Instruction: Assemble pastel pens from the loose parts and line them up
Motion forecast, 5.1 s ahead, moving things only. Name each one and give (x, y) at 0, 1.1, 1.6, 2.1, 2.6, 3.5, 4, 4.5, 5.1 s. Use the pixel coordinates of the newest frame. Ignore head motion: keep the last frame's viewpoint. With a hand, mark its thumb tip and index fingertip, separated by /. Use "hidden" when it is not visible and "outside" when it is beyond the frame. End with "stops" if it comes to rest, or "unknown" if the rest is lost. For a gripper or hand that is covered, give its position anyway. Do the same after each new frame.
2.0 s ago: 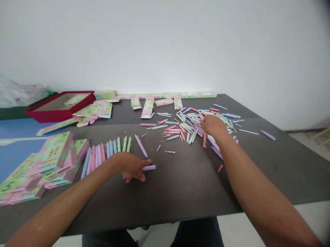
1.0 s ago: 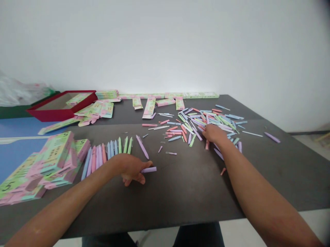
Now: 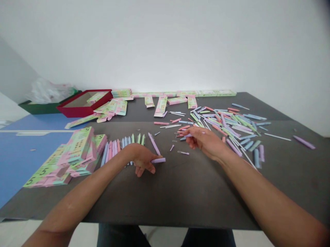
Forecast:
purple pen barrel: (158, 161) (158, 160) (158, 161) (158, 161) (158, 161) (159, 162) (161, 158) (165, 152) (175, 144)
purple pen with tapered tip: (187, 136) (189, 150) (185, 150) (179, 152) (175, 157) (171, 157) (171, 156) (177, 145) (190, 136)
small thin pen plunger: (183, 152) (183, 152) (181, 152) (175, 155) (168, 160) hidden hidden hidden hidden
left hand: (152, 174)/(160, 158) (149, 175)/(160, 158) (150, 174)/(160, 158) (151, 175)/(159, 158) (151, 175)/(161, 160) (152, 176)/(160, 161) (156, 172)/(158, 166) (166, 167)/(163, 159) (164, 167)/(165, 150)
right hand: (189, 132)/(184, 135) (188, 155)/(188, 151) (184, 153)/(183, 151) (179, 156)/(178, 155) (173, 159)/(173, 160) (169, 162)/(162, 156) (164, 161)/(162, 158) (168, 146)/(169, 149) (181, 135)/(180, 138)

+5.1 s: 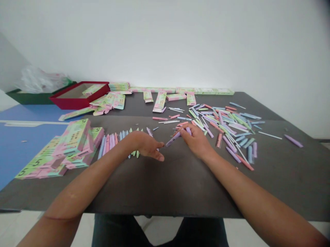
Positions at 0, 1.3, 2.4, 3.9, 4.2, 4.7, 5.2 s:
purple pen barrel: (173, 139) (180, 135) (170, 147) (176, 142) (177, 140) (161, 140) (154, 140)
purple pen with tapered tip: (189, 131) (194, 129) (176, 150) (183, 138) (188, 134) (172, 129) (162, 139)
left hand: (162, 161)/(163, 145) (160, 164)/(161, 154) (154, 168)/(161, 156) (158, 173)/(162, 155) (158, 167)/(158, 154) (161, 153)/(161, 137) (154, 154)/(155, 153)
right hand: (180, 130)/(178, 133) (186, 128)/(184, 123) (172, 150)/(169, 145) (178, 140)/(176, 136) (181, 136)/(180, 133) (162, 131)/(165, 135) (153, 142)/(152, 140)

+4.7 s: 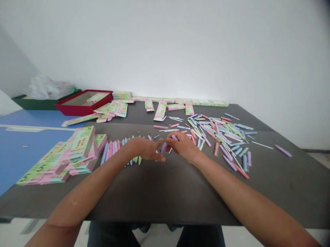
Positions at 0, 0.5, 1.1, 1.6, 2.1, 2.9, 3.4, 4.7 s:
purple pen barrel: (163, 148) (157, 147) (159, 145) (157, 148) (158, 154) (158, 150) (156, 154) (153, 162)
purple pen with tapered tip: (174, 138) (165, 147) (173, 151) (172, 151) (171, 148) (175, 156) (183, 138) (185, 142)
left hand: (163, 160)/(163, 145) (156, 161)/(157, 160) (153, 154)/(157, 135) (153, 153)/(158, 133) unknown
right hand: (165, 139)/(167, 143) (157, 149)/(156, 147) (164, 146)/(164, 149) (164, 150)/(162, 151) (163, 153)/(161, 156) (166, 147)/(163, 153) (177, 140)/(175, 137) (186, 145)/(181, 143)

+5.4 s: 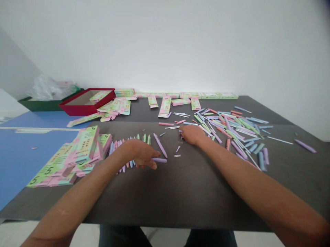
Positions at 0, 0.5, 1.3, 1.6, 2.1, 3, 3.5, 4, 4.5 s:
purple pen barrel: (159, 160) (162, 163) (166, 165) (168, 166) (168, 168) (170, 169) (170, 170) (171, 172) (171, 173)
purple pen with tapered tip: (181, 132) (183, 132) (197, 149) (201, 152) (201, 152) (198, 152) stops
left hand: (155, 168)/(160, 157) (158, 172)/(161, 162) (160, 174)/(165, 162) (162, 175)/(166, 166) (162, 177)/(165, 168) (165, 179)/(167, 165) (166, 180)/(167, 166) (167, 182)/(167, 167) (167, 183)/(167, 168)
right hand: (181, 133)/(181, 133) (183, 134)/(185, 132) (199, 154)/(193, 149) (201, 155)/(196, 149) (201, 155)/(201, 155) (197, 154)/(198, 156) stops

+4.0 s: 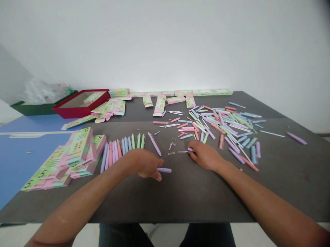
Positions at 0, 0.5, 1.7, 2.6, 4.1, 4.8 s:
purple pen barrel: (164, 170) (164, 171) (165, 173) (165, 173) (164, 177) (164, 178)
purple pen with tapered tip: (190, 150) (190, 150) (189, 149) (197, 140) hidden hidden
left hand: (159, 180)/(161, 166) (160, 181)/(161, 167) (160, 183)/(163, 167) (160, 183)/(162, 168) (158, 186)/(162, 171) (159, 187)/(163, 173)
right hand: (190, 152)/(190, 152) (189, 153)/(190, 153) (188, 151)/(190, 152) (195, 143)/(195, 143) (191, 144)/(190, 145) (191, 151)/(191, 151)

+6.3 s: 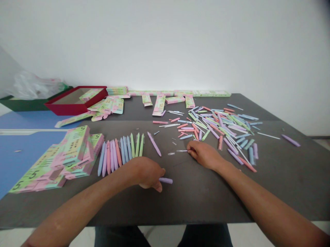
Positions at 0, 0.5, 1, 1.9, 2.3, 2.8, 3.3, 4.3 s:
purple pen barrel: (165, 180) (166, 181) (166, 182) (167, 184) (167, 184) (167, 185) (167, 186) (168, 188)
left hand: (160, 191)/(163, 174) (161, 192)/(163, 175) (161, 193)/(164, 176) (161, 194)/(165, 177) (161, 195)/(164, 178) (162, 196)/(166, 178) (161, 197)/(165, 179) (163, 200)/(166, 181)
right hand: (190, 152)/(190, 152) (189, 152)/(190, 152) (189, 152)/(188, 152) (186, 151)/(186, 152) (185, 151)/(185, 152) (185, 150)/(185, 152) (184, 150)/(185, 152) (182, 152)/(182, 153)

